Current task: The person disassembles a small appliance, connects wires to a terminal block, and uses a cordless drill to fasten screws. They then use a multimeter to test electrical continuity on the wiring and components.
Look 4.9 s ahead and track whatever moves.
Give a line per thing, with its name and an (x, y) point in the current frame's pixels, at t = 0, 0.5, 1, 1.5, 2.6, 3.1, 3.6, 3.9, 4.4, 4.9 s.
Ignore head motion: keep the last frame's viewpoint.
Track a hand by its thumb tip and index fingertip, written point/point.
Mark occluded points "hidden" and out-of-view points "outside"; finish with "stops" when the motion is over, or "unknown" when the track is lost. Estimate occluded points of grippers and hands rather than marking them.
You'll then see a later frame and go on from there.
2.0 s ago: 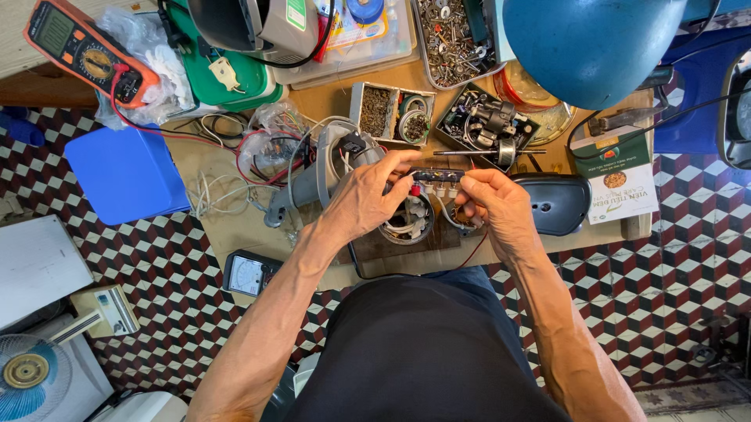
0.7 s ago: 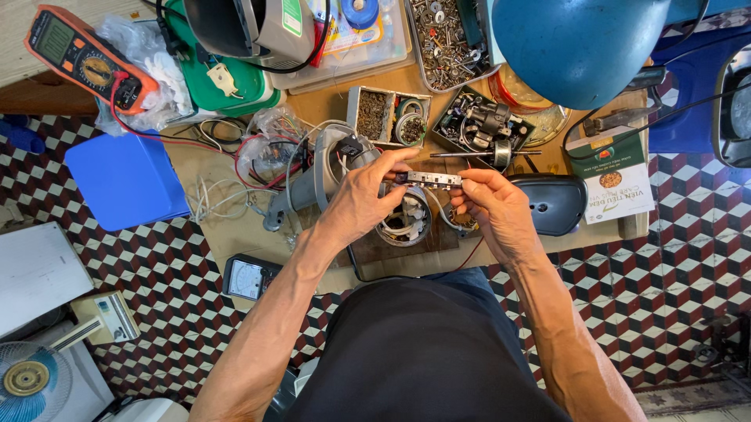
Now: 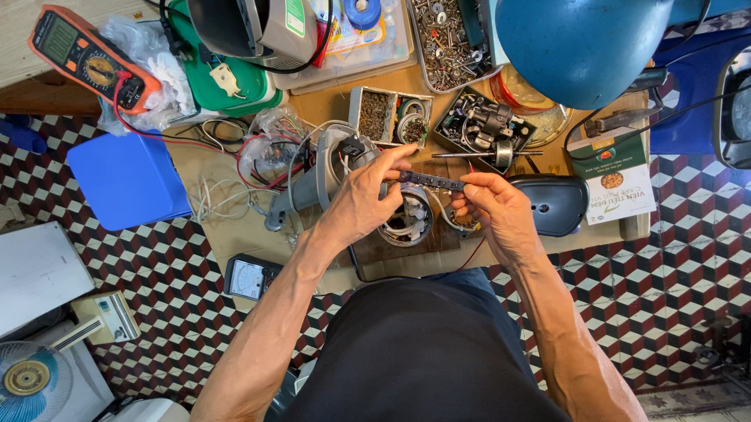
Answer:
gray plastic appliance housing: (340, 162) (353, 181) (321, 190) (278, 234) (244, 258) (246, 262) (244, 264) (251, 263) (253, 262) (276, 261)
black push-button switch block: (429, 182) (426, 186) (397, 214) (320, 270) (275, 310) (282, 302) (336, 315) (351, 295) (337, 308) (405, 229)
left hand: (398, 189)/(413, 146) (327, 175)/(325, 173) (306, 229)/(314, 212) (276, 304)/(270, 264) (239, 320)/(242, 288) (240, 321)/(242, 278) (241, 328)/(241, 283) (247, 327)/(255, 288) (250, 326)/(254, 283) (270, 324)/(276, 282)
right hand: (471, 189)/(462, 180) (467, 196)/(459, 186) (438, 228)/(428, 219) (360, 262)/(350, 257) (309, 341)/(285, 297) (279, 327)/(276, 275) (337, 310)/(323, 274) (371, 298)/(362, 271) (362, 341)/(339, 285) (432, 219)/(418, 213)

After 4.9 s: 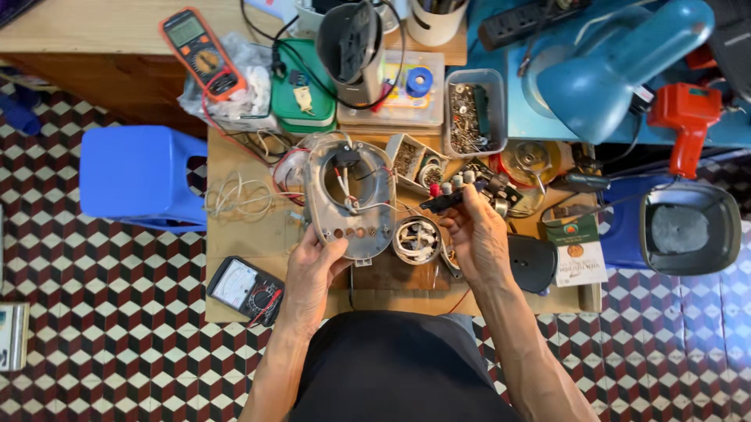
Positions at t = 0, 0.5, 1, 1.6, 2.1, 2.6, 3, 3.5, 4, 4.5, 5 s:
gray plastic appliance housing: (351, 199) (363, 192) (362, 193) (358, 196) (356, 197) (352, 203) (355, 210) (359, 228) (365, 231) (372, 222) (361, 209)
black push-button switch block: (448, 198) (451, 201) (452, 198) (405, 217) (374, 217) (365, 226) (368, 231) (369, 235) (373, 236) (375, 221) (374, 226)
left hand: (341, 241)/(346, 217) (354, 233)/(354, 206) (351, 235)/(352, 211) (333, 236)/(341, 196) (335, 237)/(340, 219) (332, 247)/(331, 229) (332, 246)/(334, 231) (336, 250)/(338, 238) (342, 255)/(341, 241) (347, 248)/(345, 228) (328, 241)/(337, 214)
right hand: (472, 188)/(459, 188) (471, 201)/(459, 194) (473, 198)/(463, 191) (414, 218)/(410, 204) (376, 220)/(382, 186) (368, 242)/(368, 202) (392, 245)/(365, 207) (392, 248)/(360, 215) (396, 247)/(385, 183) (379, 238)/(372, 223) (386, 245)/(381, 223)

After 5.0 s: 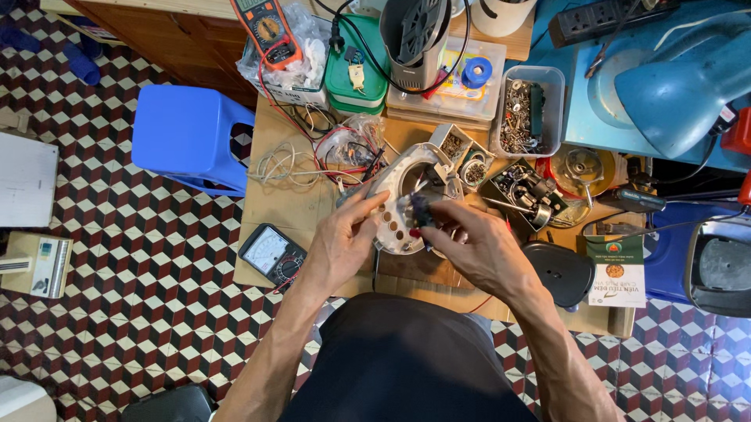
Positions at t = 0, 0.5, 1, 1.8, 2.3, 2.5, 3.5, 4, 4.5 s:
gray plastic appliance housing: (408, 196) (414, 193) (414, 195) (401, 193) (388, 184) (382, 174) (377, 167) (367, 190) (363, 195)
black push-button switch block: (420, 215) (403, 210) (393, 213) (369, 213) (358, 208) (353, 198) (348, 191) (346, 221) (351, 227)
left hand: (371, 221)/(384, 197) (376, 215)/(358, 164) (373, 213)/(366, 176) (351, 209)/(346, 181) (335, 193)/(344, 177) (330, 182)/(342, 174) (320, 174)/(331, 164) (319, 209)/(330, 191) (323, 215)/(333, 195)
right hand: (429, 236)/(426, 213) (411, 226)/(413, 215) (398, 234)/(405, 219) (370, 228)/(378, 214) (514, 238)/(510, 234) (462, 267)/(461, 263) (398, 228)/(403, 223) (351, 208)/(348, 192) (340, 205)/(346, 198)

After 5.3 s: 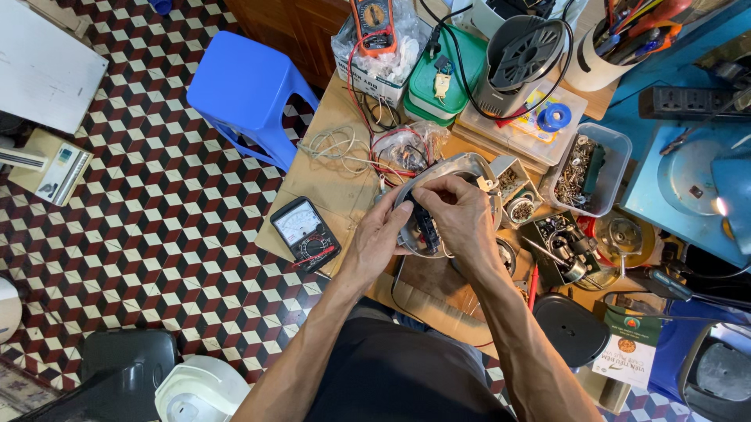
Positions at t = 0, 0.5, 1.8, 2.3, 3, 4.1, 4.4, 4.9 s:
gray plastic appliance housing: (444, 197) (449, 195) (456, 181) (447, 172) (453, 176) (448, 182) stops
black push-button switch block: (425, 225) (415, 213) (428, 205) (416, 193) (422, 196) stops
small metal screw: hidden hidden hidden hidden (464, 245) (440, 230) stops
left hand: (406, 206)/(407, 188) (423, 209)/(417, 185) (427, 190)/(416, 176) (416, 173)/(405, 162) (420, 182)/(411, 168) (419, 189)/(409, 176) stops
right hand: (419, 192)/(421, 193) (419, 193)/(422, 192) (456, 187)/(464, 171) (439, 242)/(451, 237) (471, 253)/(469, 244) (443, 236)/(446, 232) (442, 235)/(447, 234) (443, 234)/(446, 227)

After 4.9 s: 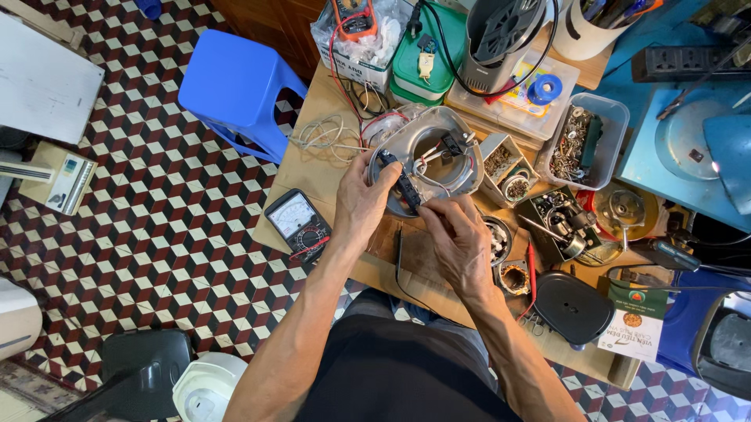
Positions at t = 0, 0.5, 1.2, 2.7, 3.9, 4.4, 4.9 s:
gray plastic appliance housing: (425, 159) (426, 156) (428, 148) (437, 139) (423, 147) (478, 180) (487, 198)
black push-button switch block: (401, 182) (402, 178) (399, 167) (414, 158) (407, 167) (456, 208) (460, 219)
yellow and black cordless drill: (670, 249) (670, 249) (670, 249) (670, 249) outside outside (622, 329)
left hand: (396, 166)/(386, 153) (399, 164)/(387, 150) (394, 150)/(386, 139) (414, 145)/(396, 138) (409, 155)/(393, 143) (454, 188)/(427, 171) (464, 210)/(441, 187)
right hand: (422, 213)/(425, 206) (422, 212)/(429, 205) (425, 199)/(434, 190) (750, 317)/outside (745, 317)/(742, 320) outside (571, 338)/(570, 329)

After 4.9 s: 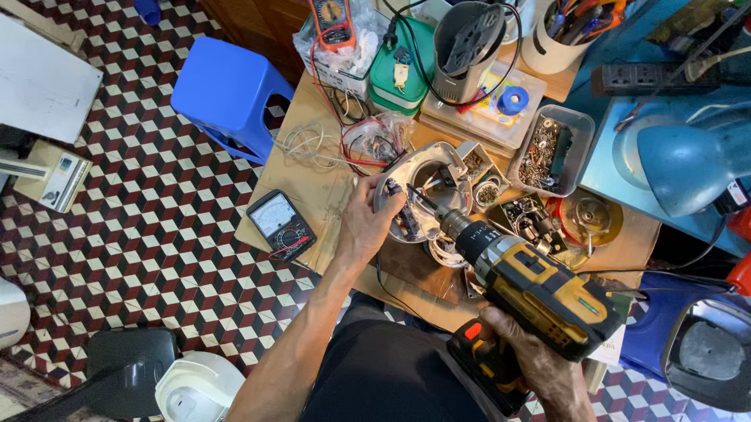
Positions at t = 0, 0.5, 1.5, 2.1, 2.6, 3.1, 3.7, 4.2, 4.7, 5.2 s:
gray plastic appliance housing: (425, 190) (418, 197) (415, 203) (417, 202) (416, 203) (419, 203) (402, 201) (384, 161) stops
black push-button switch block: (401, 209) (401, 217) (400, 222) (401, 219) (401, 218) (398, 222) (381, 210) (359, 185) stops
yellow and black cordless drill: (528, 299) (519, 284) (527, 230) (530, 225) (521, 225) (510, 223) (531, 233) (523, 279) (512, 270) (518, 271)
left hand: (402, 198)/(387, 181) (401, 202)/(389, 183) (400, 207)/(386, 185) (402, 208)/(387, 189) (401, 208)/(385, 194) (401, 208)/(387, 190) (382, 193)/(372, 175) (351, 169)/(348, 157) stops
right hand: (492, 313)/(495, 307) (483, 294)/(487, 297) (489, 252)/(504, 252) (494, 252)/(500, 234) (492, 256)/(484, 227) (481, 258)/(472, 223) (530, 260)/(525, 227) (487, 298)/(491, 272) (480, 293)/(481, 270) (484, 291)/(485, 273)

